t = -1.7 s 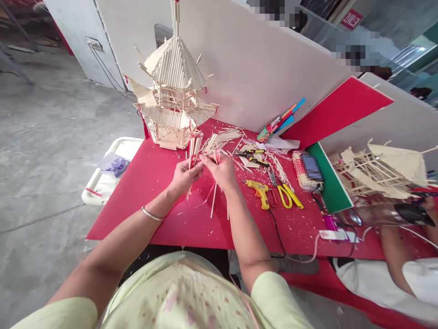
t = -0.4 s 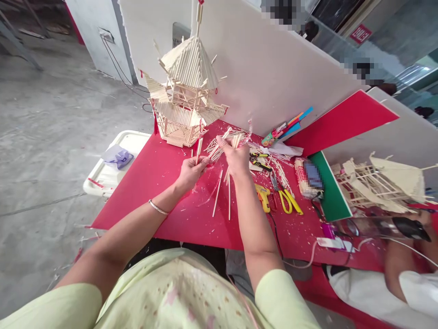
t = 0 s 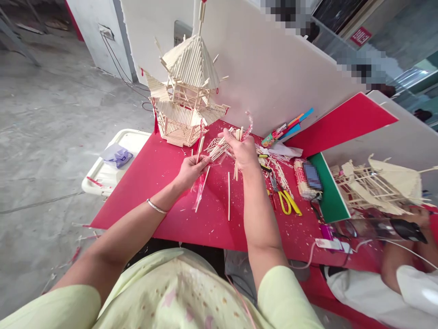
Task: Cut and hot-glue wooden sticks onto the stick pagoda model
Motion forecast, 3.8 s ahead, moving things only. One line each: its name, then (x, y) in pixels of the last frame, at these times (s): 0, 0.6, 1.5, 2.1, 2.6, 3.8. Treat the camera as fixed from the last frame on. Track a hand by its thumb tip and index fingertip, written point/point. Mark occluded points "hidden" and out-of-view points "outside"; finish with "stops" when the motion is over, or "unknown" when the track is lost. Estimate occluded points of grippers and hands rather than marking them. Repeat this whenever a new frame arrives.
bundle of wooden sticks: (230, 146) (224, 149) (249, 147) (270, 183) hidden (232, 201)
red and clear plastic wrappers: (198, 181) (198, 184) (199, 187) (200, 175) (202, 167) (206, 155)
left hand: (213, 158)/(209, 165) (215, 162)/(210, 169) (215, 162)/(210, 173) (203, 178)/(195, 174) (202, 177)/(200, 175) (207, 170)/(200, 167)

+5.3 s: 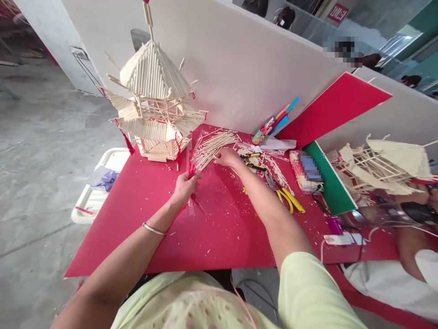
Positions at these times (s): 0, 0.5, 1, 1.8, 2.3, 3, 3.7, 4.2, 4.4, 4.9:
bundle of wooden sticks: (220, 157) (212, 148) (203, 184) (235, 149) (220, 152) hidden hidden hidden hidden hidden
red and clear plastic wrappers: (192, 170) (183, 169) (187, 176) (141, 259) (101, 328) hidden hidden hidden hidden hidden
left hand: (203, 170)/(200, 177) (194, 171)/(196, 169) (201, 180)/(198, 184) (140, 277)/(114, 299) (153, 241)/(154, 238) (224, 158)/(214, 146) (215, 151)/(210, 136) (215, 140)/(210, 139) (213, 138)/(209, 136) (210, 141)/(212, 137)
right hand: (216, 159)/(219, 156) (206, 141)/(204, 146) (196, 182)/(195, 190) (250, 128)/(243, 136) (225, 149)/(223, 145) (213, 186)/(209, 178) (214, 194)/(209, 190) (210, 198)/(206, 194) (210, 196)/(207, 192) (214, 193)/(210, 191)

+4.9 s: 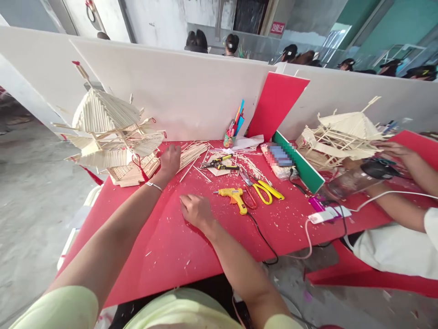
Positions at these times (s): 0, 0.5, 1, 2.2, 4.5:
hexagonal stick panel: (219, 166) (219, 166) (219, 166) (219, 166) (211, 162)
black and yellow pliers: (220, 164) (220, 164) (220, 164) (220, 162) (237, 164)
pile of long wooden sticks: (188, 156) (182, 158) (183, 157) (187, 158) (176, 171)
left hand: (176, 156)/(179, 152) (178, 169)/(179, 169) (176, 172)/(175, 178) (196, 158)/(192, 151) (202, 161)/(201, 161)
right hand: (185, 202)/(182, 202) (183, 166)/(178, 163) (244, 126)/(243, 123) (238, 164)/(235, 164) (217, 162)/(218, 162)

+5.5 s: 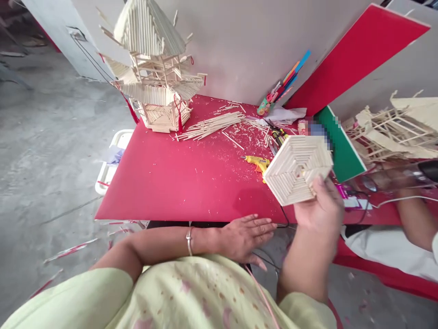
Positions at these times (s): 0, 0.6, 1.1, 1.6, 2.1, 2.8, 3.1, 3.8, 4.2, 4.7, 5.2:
hexagonal stick panel: (299, 170) (285, 165) (211, 173) (206, 172) (206, 172) (210, 159) (212, 159) (203, 167) stops
left hand: (269, 266)/(275, 230) (223, 182)/(212, 155) unknown
right hand: (314, 175)/(311, 167) (302, 170)/(296, 162) (223, 167)/(221, 168) (246, 226)/(250, 206) (223, 168)/(224, 158) (224, 163)/(217, 157) (228, 163)/(221, 154) (215, 170)/(209, 165) (214, 170)/(208, 166) (217, 169)/(210, 164) (221, 170)/(214, 165)

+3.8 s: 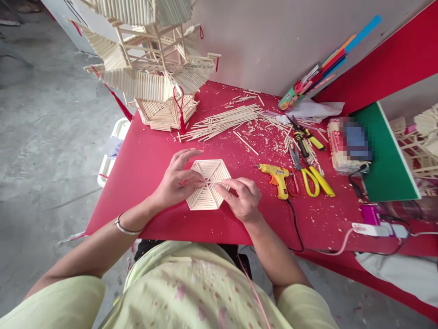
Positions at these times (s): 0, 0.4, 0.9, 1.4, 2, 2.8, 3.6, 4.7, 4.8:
left hand: (204, 182)/(203, 182) (203, 181)/(202, 181) (178, 162)/(175, 167) (113, 237)/(118, 232) (198, 197)/(199, 196) (198, 191)/(199, 194) (199, 194)/(203, 192) (111, 260)/(109, 267) (128, 251)/(118, 262)
right hand: (221, 188)/(214, 185) (221, 188)/(213, 186) (224, 187)/(216, 184) (228, 190)/(221, 189) (224, 195)/(216, 196) (220, 195)/(213, 193) (225, 195)/(217, 195) (236, 192)/(224, 191) (234, 194)/(222, 193)

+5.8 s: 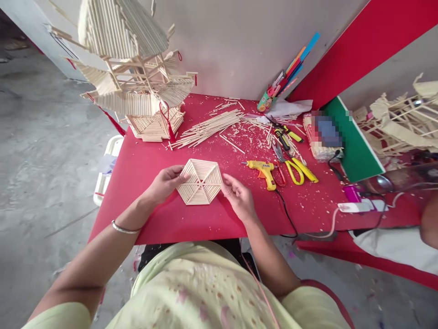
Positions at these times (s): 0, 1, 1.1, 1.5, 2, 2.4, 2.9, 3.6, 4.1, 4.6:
single wooden stick: hidden hidden hidden hidden hidden (210, 124) (202, 175) (217, 170) (211, 170) (168, 176)
left hand: (191, 176)/(195, 171) (179, 181)/(193, 178) (179, 178)/(190, 177) (184, 172)/(178, 180) (178, 168)/(181, 170) (179, 167)/(181, 168) (184, 171)/(185, 170) (189, 167)/(191, 163) (186, 174)/(187, 170) (177, 158)/(182, 162)
right hand: (223, 186)/(223, 174) (226, 184)/(214, 179) (225, 183)/(215, 177) (234, 145)/(236, 149) (214, 129)/(210, 129) (211, 125)/(209, 127) (224, 179)/(218, 178) (232, 177)/(228, 177) (228, 177)/(224, 177) (192, 193)/(188, 193)

